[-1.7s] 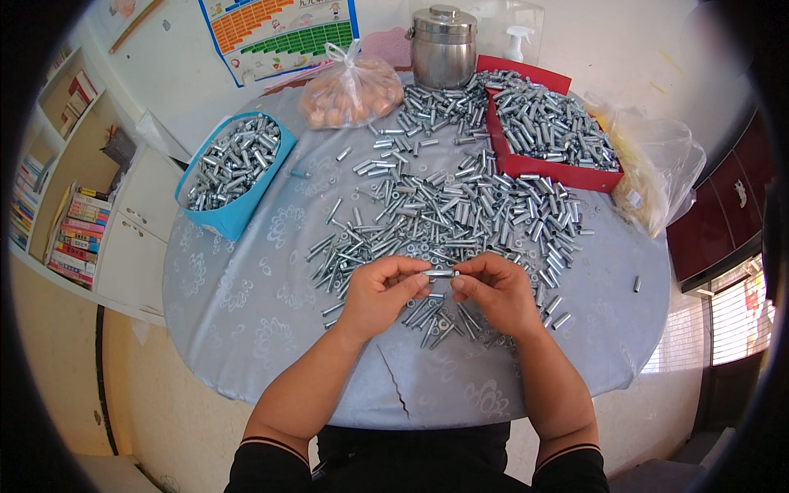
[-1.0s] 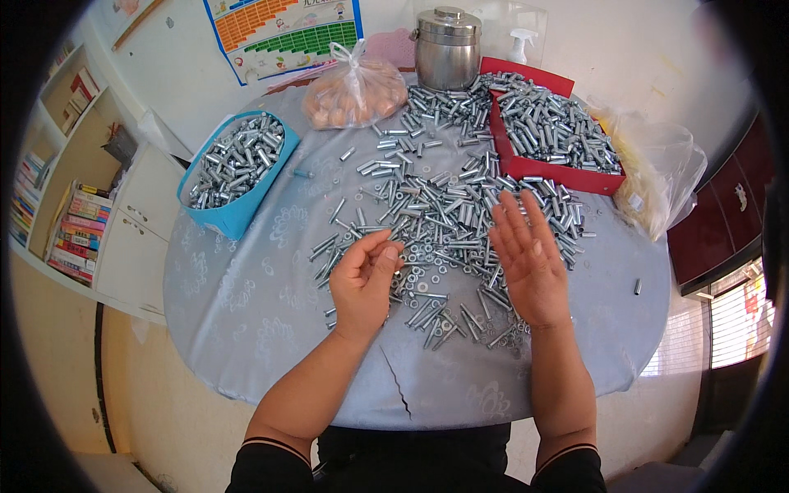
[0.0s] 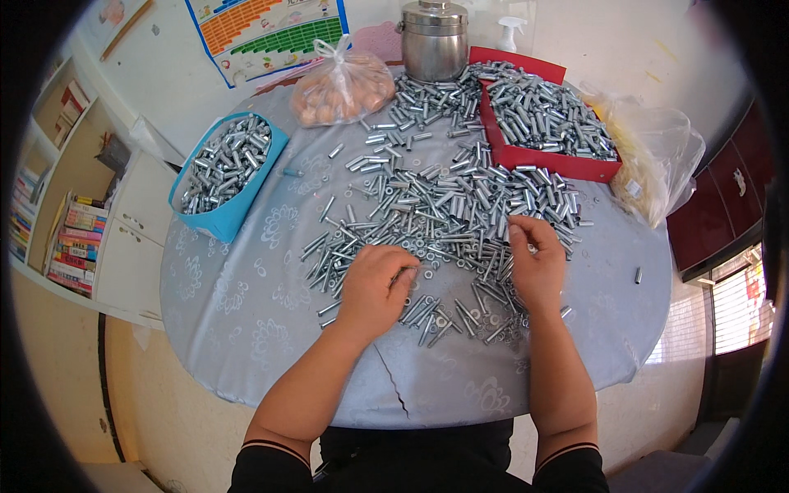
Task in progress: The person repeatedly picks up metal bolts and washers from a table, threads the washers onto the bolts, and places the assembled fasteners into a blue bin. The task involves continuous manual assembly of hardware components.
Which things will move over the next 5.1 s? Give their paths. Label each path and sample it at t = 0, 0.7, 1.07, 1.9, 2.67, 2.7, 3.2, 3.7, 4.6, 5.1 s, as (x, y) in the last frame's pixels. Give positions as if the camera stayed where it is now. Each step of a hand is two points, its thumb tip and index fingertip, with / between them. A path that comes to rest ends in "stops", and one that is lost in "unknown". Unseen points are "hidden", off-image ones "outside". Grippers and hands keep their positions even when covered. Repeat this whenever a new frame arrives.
silver threaded bolt: (399, 276) (393, 247) (406, 254) (406, 254) (423, 264) (423, 264) (427, 268) (400, 244) (398, 242) (424, 258)
silver metal sleeve: hidden hidden (450, 272) (451, 261) (440, 265) (440, 264) (434, 269) (404, 242) (401, 240) (427, 258)
left hand: (409, 274)/(414, 263) (394, 257)/(388, 231) (393, 253)/(391, 242) (389, 252)/(390, 239) (414, 275)/(418, 256) (415, 276)/(418, 256) (420, 277)/(424, 258) (391, 252)/(393, 238) (389, 251)/(388, 238) (409, 268)/(411, 253)
right hand: (515, 229)/(512, 224) (494, 254)/(488, 241) (487, 255)/(487, 247) (463, 274)/(464, 260) (456, 276)/(455, 258) (457, 275)/(456, 258) (452, 279)/(449, 261) (480, 258)/(479, 247) (461, 287)/(458, 281) (462, 267)/(465, 262)

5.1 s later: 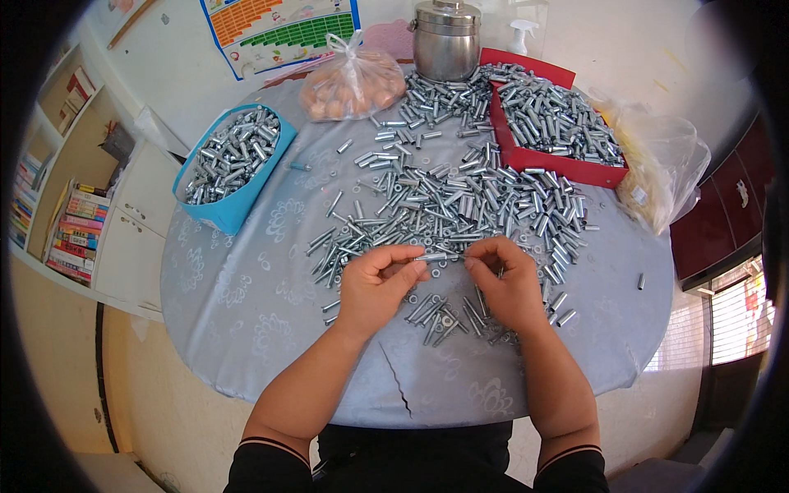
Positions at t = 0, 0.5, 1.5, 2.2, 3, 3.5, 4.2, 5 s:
silver threaded bolt: (433, 256) (439, 261) (432, 260) (435, 262) (440, 264) (424, 251) (432, 256) (444, 272)
silver metal sleeve: (435, 256) (440, 261) (434, 260) (438, 262) (442, 264) (426, 251) (434, 256) (446, 272)
small silver hex nut: hidden hidden hidden hidden hidden hidden (465, 253) (468, 272)
right hand: (470, 267)/(473, 262) (466, 270)/(469, 262) (463, 280)/(465, 268) (465, 308)/(461, 303) (464, 274)/(467, 263) (456, 275)/(454, 262) (466, 262)/(466, 252) (470, 257)/(471, 273)

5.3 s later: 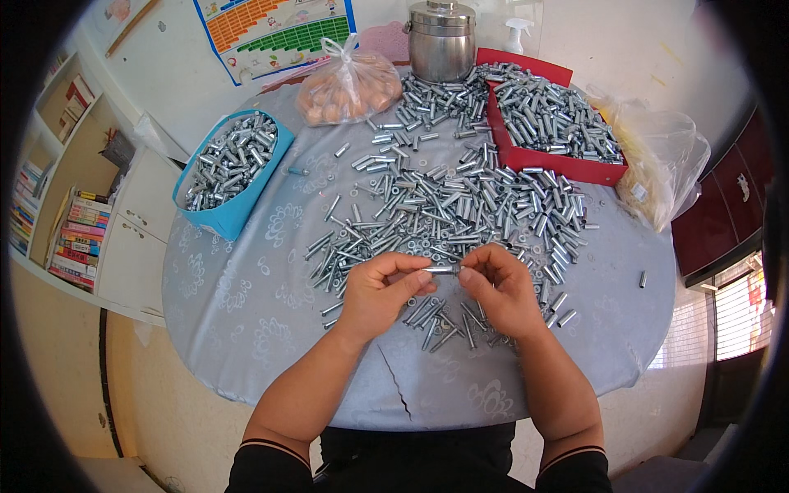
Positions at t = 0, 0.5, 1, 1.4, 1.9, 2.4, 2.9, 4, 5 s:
right hand: (467, 266)/(465, 271) (461, 277)/(464, 271) (460, 279)/(463, 268) (460, 280)/(462, 269) (460, 273)/(461, 272) (456, 277)/(459, 268) (462, 272)/(459, 262) (550, 223)/(534, 224) (512, 243)/(517, 231)

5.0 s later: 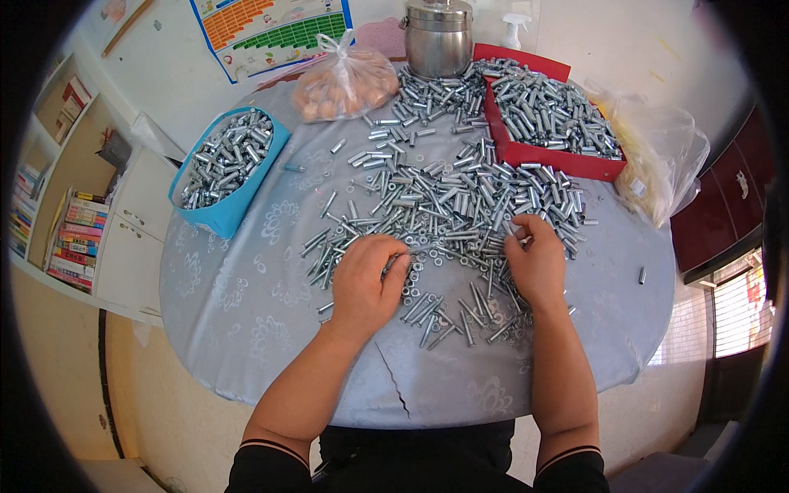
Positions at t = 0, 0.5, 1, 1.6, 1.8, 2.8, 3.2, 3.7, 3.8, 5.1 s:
silver threaded bolt: (412, 253) (428, 257) (428, 268) (431, 266) (430, 267) (421, 252) (422, 253) (430, 260) (434, 261) (422, 252)
silver metal sleeve: (512, 228) (458, 256) (440, 268) (438, 266) (436, 267) (424, 251) (426, 253) (434, 260) (437, 261) (425, 252)
small silver washer: hidden hidden hidden hidden hidden hidden hidden (467, 257) (460, 258) (439, 250)
left hand: (404, 259)/(400, 250) (412, 265)/(411, 254) (420, 275)/(425, 261) (423, 278)/(429, 259) (423, 277)/(427, 261) (409, 261)/(413, 245) (411, 264)/(414, 246) (418, 268)/(422, 250) (420, 271)/(424, 253) (411, 260)/(415, 245)
right hand: (511, 239)/(516, 228) (475, 262)/(467, 250) (457, 273)/(459, 262) (456, 275)/(455, 261) (455, 277)/(455, 264) (459, 307)/(458, 300) (458, 316)/(455, 310) (476, 255)/(477, 256) (472, 259)/(471, 259) (458, 301)/(457, 293)

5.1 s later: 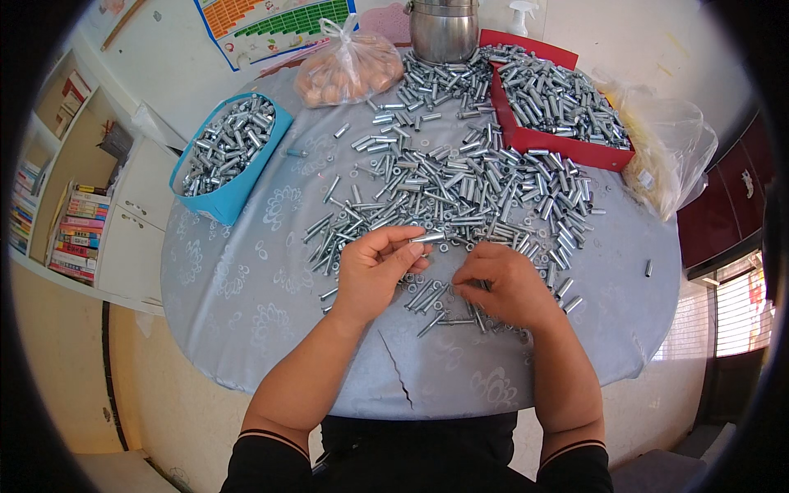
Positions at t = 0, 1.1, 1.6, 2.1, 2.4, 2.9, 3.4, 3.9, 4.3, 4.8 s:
silver threaded bolt: (427, 238) (440, 250) (438, 249) (412, 226) (416, 228) (437, 245) (443, 255) stops
silver metal sleeve: (430, 238) (442, 250) (440, 249) (414, 225) (418, 227) (439, 245) (447, 255) stops
small silver washer: (444, 235) (456, 249) (455, 248) hidden hidden hidden hidden hidden hidden hidden
left hand: (415, 246)/(420, 230) (425, 256)/(431, 240) (423, 256)/(429, 240) (402, 236)/(406, 220) (404, 238)/(408, 221) (423, 253)/(428, 237) (427, 260)/(434, 245) (427, 261)/(433, 245) unknown
right hand: (463, 289)/(462, 280) (467, 257)/(469, 245) (466, 260)/(467, 246) (454, 308)/(445, 304) (449, 306)/(440, 302) (467, 253)/(469, 239) (468, 257)/(468, 254) stops

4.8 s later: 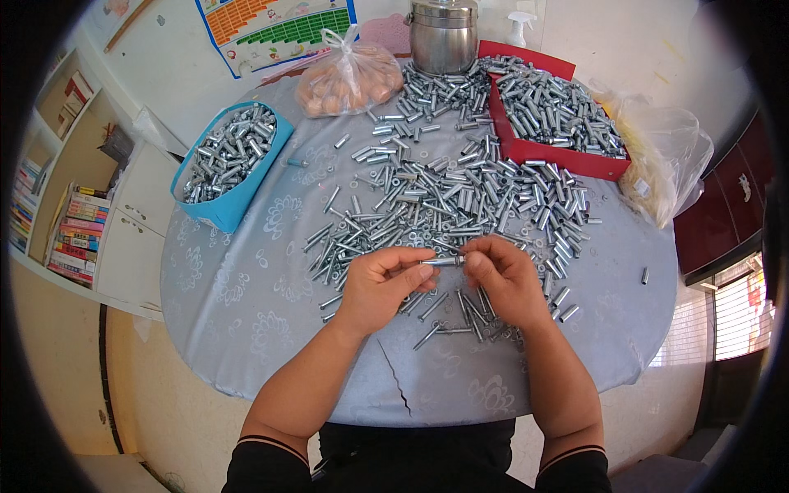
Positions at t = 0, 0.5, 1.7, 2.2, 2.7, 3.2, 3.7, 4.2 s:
left hand: (425, 268)/(431, 254) (425, 268)/(432, 254) (387, 239)/(389, 229) (402, 274)/(398, 267) (402, 276)/(400, 269) (400, 279)/(397, 273) (398, 251)/(396, 245) (402, 251)/(402, 241)
right hand: (467, 261)/(465, 259) (461, 274)/(462, 262) (532, 214)/(512, 198) (532, 218)/(513, 218) (522, 221)/(508, 222) (511, 226)/(500, 228) (524, 222)/(515, 220) (469, 243)/(473, 219)

